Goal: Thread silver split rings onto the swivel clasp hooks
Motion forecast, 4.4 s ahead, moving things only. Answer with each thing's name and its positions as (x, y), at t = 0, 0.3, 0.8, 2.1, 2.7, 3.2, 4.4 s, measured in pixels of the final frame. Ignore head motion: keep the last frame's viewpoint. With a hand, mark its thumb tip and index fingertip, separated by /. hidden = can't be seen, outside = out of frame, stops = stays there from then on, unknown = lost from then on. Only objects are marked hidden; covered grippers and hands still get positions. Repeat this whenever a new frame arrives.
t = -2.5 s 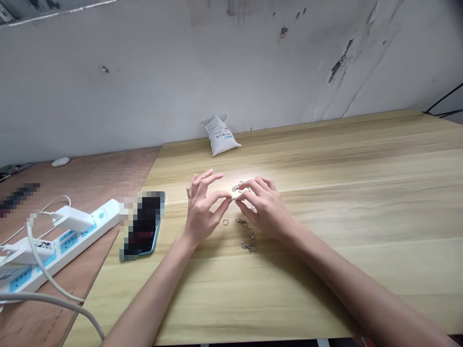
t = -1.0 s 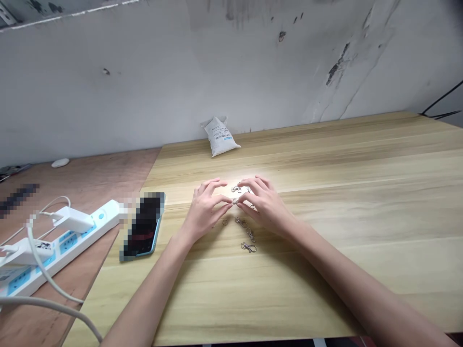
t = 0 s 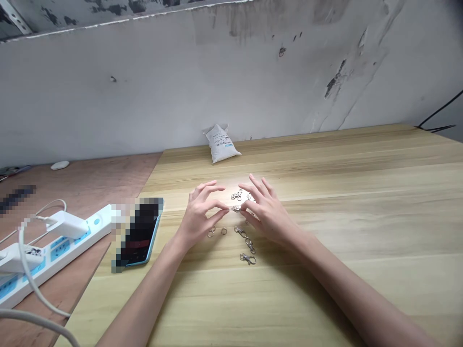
left hand: (226, 208)/(228, 211) (219, 212)/(219, 215) (232, 210)/(233, 208) (230, 206)/(231, 209) (231, 205)/(232, 207) (229, 202)/(230, 205) (230, 207)/(234, 208)
right hand: (244, 208)/(245, 211) (249, 213)/(249, 216) (240, 209)/(237, 208) (235, 208)/(238, 214) (239, 200)/(243, 208) (236, 203)/(237, 212) (242, 204)/(242, 208)

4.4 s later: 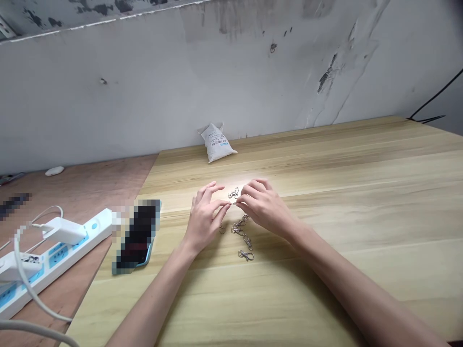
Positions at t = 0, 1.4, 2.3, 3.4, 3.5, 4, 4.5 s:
silver swivel clasp with ring: (234, 203) (223, 228) stops
silver swivel clasp with ring: (234, 193) (234, 193) (227, 199) (224, 204) (226, 203) (223, 213) hidden
left hand: (227, 205)/(231, 206) (209, 221)/(215, 224) (222, 208)/(218, 209) (221, 204)/(223, 205) (220, 204)/(223, 206) (215, 213)/(215, 218) (218, 220)/(219, 218)
right hand: (238, 202)/(239, 206) (233, 221)/(231, 224) (229, 198)/(230, 204) (226, 209)/(225, 211) (230, 207)/(231, 210) (225, 215)/(226, 219) (230, 227)/(226, 230)

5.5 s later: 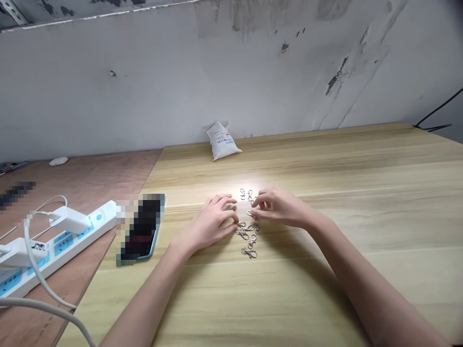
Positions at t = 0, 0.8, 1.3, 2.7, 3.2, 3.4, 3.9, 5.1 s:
silver swivel clasp with ring: (250, 213) (244, 218) (240, 210) (230, 206) (246, 223) hidden hidden hidden
silver swivel clasp with ring: (242, 194) (242, 194) (242, 194) (242, 194) (242, 194) (242, 194) (242, 200) (233, 204)
left hand: (237, 226)/(239, 225) (237, 220)/(240, 222) (238, 214)/(242, 210) (227, 206)/(230, 207) (214, 217)/(214, 219) (216, 218)/(215, 222) (220, 211)/(219, 215) (228, 206)/(232, 206)
right hand: (254, 213)/(254, 214) (256, 219)/(253, 220) (235, 208)/(240, 206) (240, 206)/(229, 211) (249, 208)/(245, 214) (246, 193)/(248, 194) (243, 200)/(243, 202) (233, 204)/(230, 208)

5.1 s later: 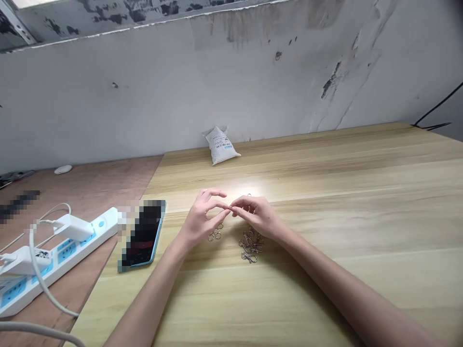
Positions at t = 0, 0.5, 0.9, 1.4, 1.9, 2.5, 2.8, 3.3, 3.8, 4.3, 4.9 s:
silver swivel clasp with ring: (231, 208) (231, 210) (231, 210) (227, 206) (222, 206) (233, 205) (228, 210) (239, 227) stops
silver swivel clasp with ring: (249, 196) (249, 196) (249, 196) (249, 196) (249, 196) (249, 196) (249, 196) (249, 196) (252, 201) (252, 202) (235, 209)
left hand: (227, 210)/(231, 210) (227, 213)/(231, 214) (226, 213)/(231, 214) (221, 206)/(223, 208) (217, 203)/(221, 203) (224, 207)/(227, 208) (225, 212)/(229, 212) (217, 222)/(218, 225) (219, 219)/(222, 221) (222, 214)/(224, 215) (230, 209)/(233, 208)
right hand: (232, 208)/(229, 212) (232, 208)/(228, 211) (233, 209)/(229, 213) (233, 210)/(229, 207) (232, 215)/(232, 215) (240, 205)/(239, 209) (234, 211)/(230, 216) (254, 199)/(249, 199) (251, 200)/(249, 201) (252, 197)/(246, 197) (235, 206)/(234, 205)

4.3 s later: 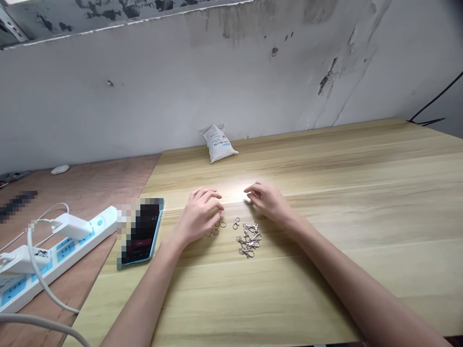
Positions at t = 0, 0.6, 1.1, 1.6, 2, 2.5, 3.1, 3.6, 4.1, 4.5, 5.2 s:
silver swivel clasp with ring: (248, 199) (230, 204) (235, 206) (228, 201) (228, 203) (230, 203) (233, 203) (234, 207) (237, 208) (231, 205) (230, 204)
left hand: (219, 211)/(222, 213) (228, 207)/(231, 205) (229, 207)/(231, 208) (226, 203)/(228, 207) (227, 201)/(228, 208) (229, 204)/(229, 213) (226, 205)/(232, 203) (231, 211)/(236, 212) (232, 213)/(237, 213) (222, 204)/(224, 205) (221, 204)/(224, 205)
right hand: (249, 194)/(244, 194) (233, 203)/(231, 203) (233, 201)/(230, 202) (231, 204)/(229, 209) (230, 209)/(229, 210) (230, 208)/(231, 211) (234, 204)/(236, 213) (233, 203)/(240, 215) (233, 206)/(240, 218) (230, 213)/(235, 222) (232, 211)/(236, 218)

